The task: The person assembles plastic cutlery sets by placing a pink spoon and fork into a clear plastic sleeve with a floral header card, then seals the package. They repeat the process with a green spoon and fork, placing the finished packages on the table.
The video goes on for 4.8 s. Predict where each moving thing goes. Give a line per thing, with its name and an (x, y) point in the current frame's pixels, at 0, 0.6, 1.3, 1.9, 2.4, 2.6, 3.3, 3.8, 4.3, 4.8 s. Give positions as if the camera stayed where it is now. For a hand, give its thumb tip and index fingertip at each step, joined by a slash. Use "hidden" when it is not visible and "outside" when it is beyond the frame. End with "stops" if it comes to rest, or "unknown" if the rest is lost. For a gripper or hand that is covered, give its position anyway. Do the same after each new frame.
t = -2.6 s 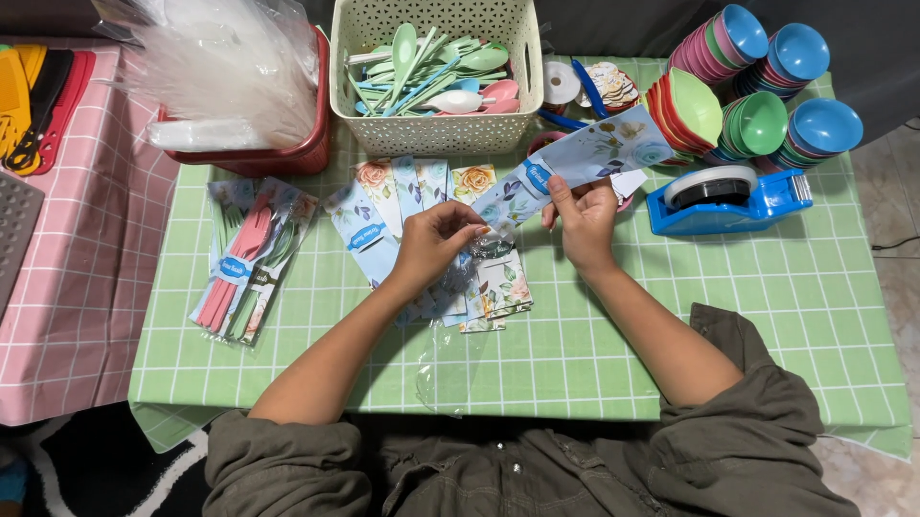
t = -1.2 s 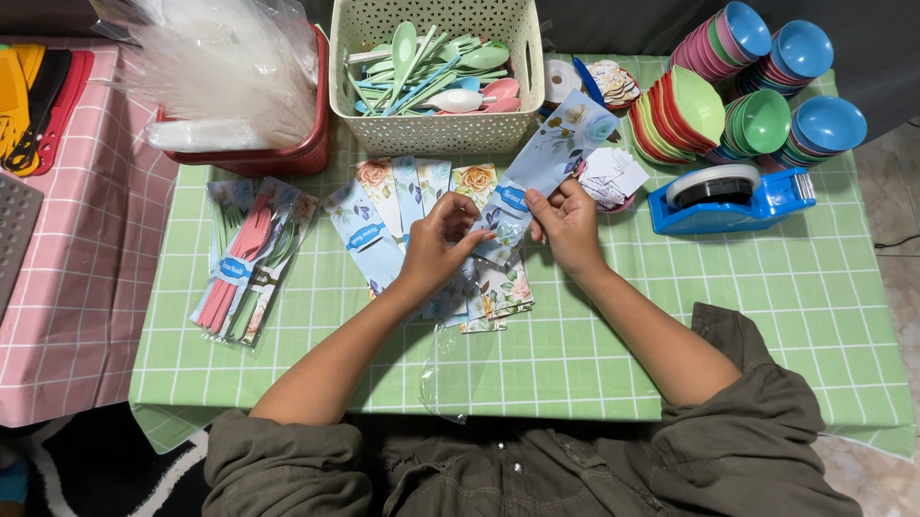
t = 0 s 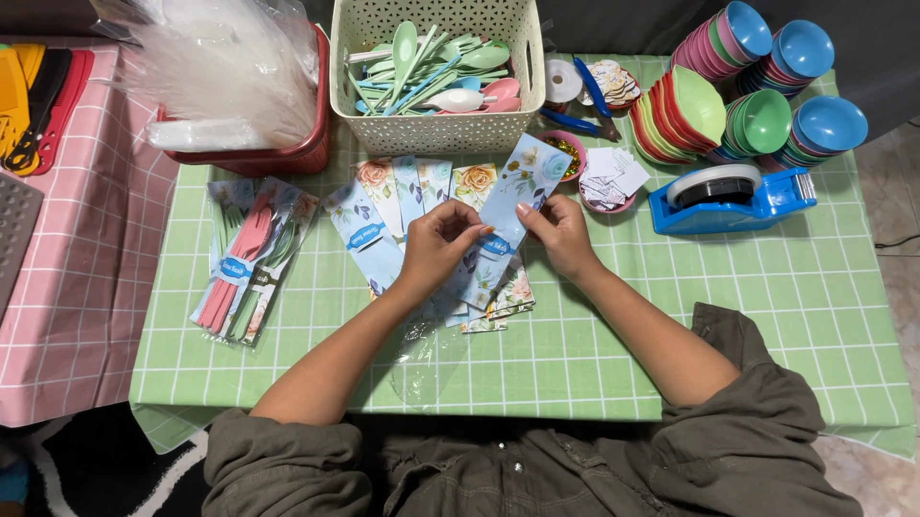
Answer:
blue floral backing card: (509, 218) (484, 257) (474, 240) (506, 230) (511, 224) (510, 222) (508, 224) (504, 230) (500, 243) (508, 249)
clear plastic sleeve: (451, 316) (463, 318) (465, 303) (508, 290) (513, 283) (512, 281) (512, 283) (511, 289) (509, 302) (537, 292)
green plastic spoon: (463, 68) (463, 68) (463, 68) (463, 68) (463, 68) (463, 68) (498, 48) (465, 89) (443, 142) (477, 182)
left hand: (491, 228)/(481, 226) (488, 226)/(479, 224) (467, 205)/(458, 208) (452, 131)/(446, 116) (455, 63)/(467, 59) (457, 55)/(477, 48) (474, 59)/(487, 37) (455, 80)/(448, 34) (434, 128)/(420, 100) (465, 163)/(443, 117)
right hand: (512, 201)/(518, 215) (508, 203)/(505, 212) (485, 236)/(494, 246) (511, 218)/(526, 234) (521, 212)/(524, 222) (519, 211)/(529, 224) (516, 214)/(536, 226) (507, 221)/(520, 234) (506, 230)/(520, 243) (508, 216)/(515, 232)

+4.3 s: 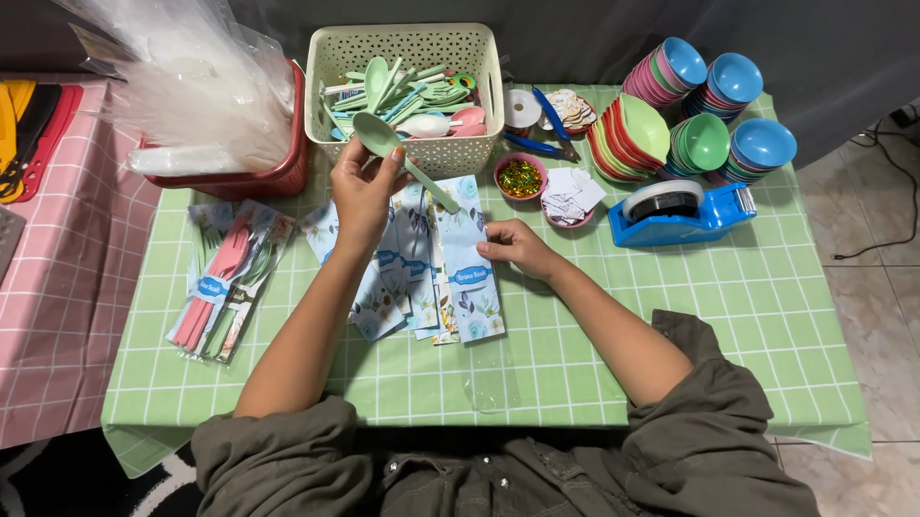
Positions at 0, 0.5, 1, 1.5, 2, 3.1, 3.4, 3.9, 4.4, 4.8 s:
blue floral backing card: (469, 258) (475, 263) (473, 244) stops
clear plastic sleeve: (479, 314) (504, 303) (498, 285) stops
green plastic spoon: (407, 164) (438, 199) (442, 208) (451, 219) (461, 226) (476, 225) (476, 224) (475, 227) (472, 235) (473, 234)
green plastic fork: hidden hidden hidden hidden hidden hidden hidden (410, 40) (422, 207) (390, 160)
left hand: (400, 152)/(387, 127) (431, 183)/(409, 142) (431, 182)/(426, 166) (429, 183)/(435, 180) (435, 184)/(441, 183) (396, 87)/(430, 72) (387, 87)/(412, 81) (401, 57)/(395, 46) (419, 188)/(382, 137) (364, 148)/(348, 139)
right hand: (474, 246)/(488, 258) (474, 232)/(482, 247) (482, 214)/(479, 226) (482, 214)/(482, 225) (480, 215)/(481, 226) (485, 212)/(489, 224) stops

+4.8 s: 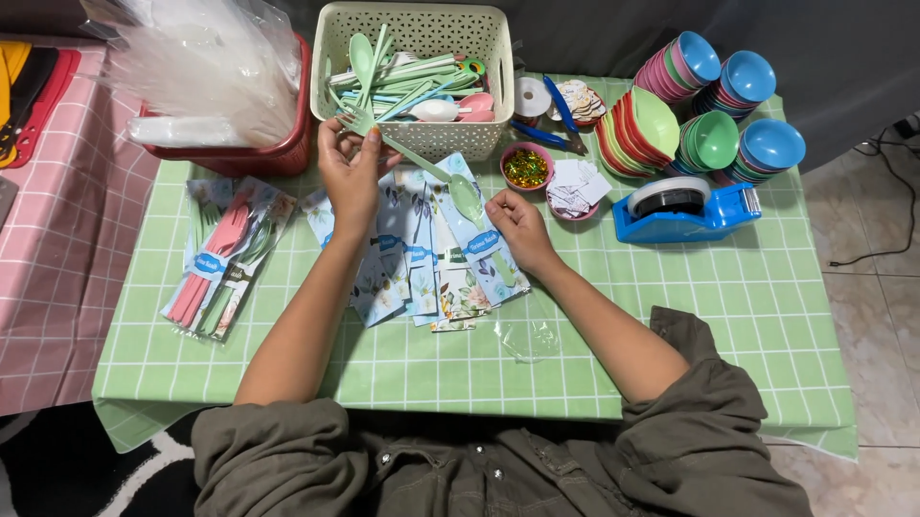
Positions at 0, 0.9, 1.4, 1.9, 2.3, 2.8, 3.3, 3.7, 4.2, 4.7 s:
green plastic fork: (395, 145) (427, 182) (444, 194) (453, 206) (459, 217) (467, 225) (472, 225) stops
left hand: (369, 131)/(354, 121) (409, 161)/(384, 136) (422, 172)/(407, 155) (429, 178)/(419, 169) (438, 188)/(429, 179) (439, 186)/(441, 185) (439, 180)/(450, 178) (437, 169)/(439, 143) (400, 131)/(409, 109) (405, 96)/(418, 88)

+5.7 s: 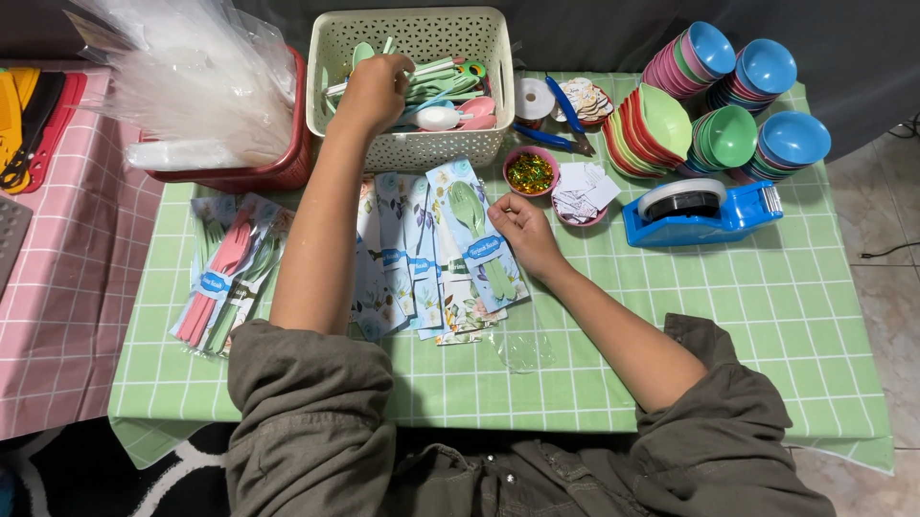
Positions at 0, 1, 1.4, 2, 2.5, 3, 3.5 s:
pair of green chopsticks: hidden hidden (411, 68) (405, 70) (399, 6) (351, 175) (348, 142)
left hand: (387, 91)/(413, 74) (384, 89)/(401, 88) (378, 83)/(403, 78) (377, 81)/(397, 80) (406, 15)/(401, 17) (364, 178)/(360, 165) (356, 141)/(351, 139)

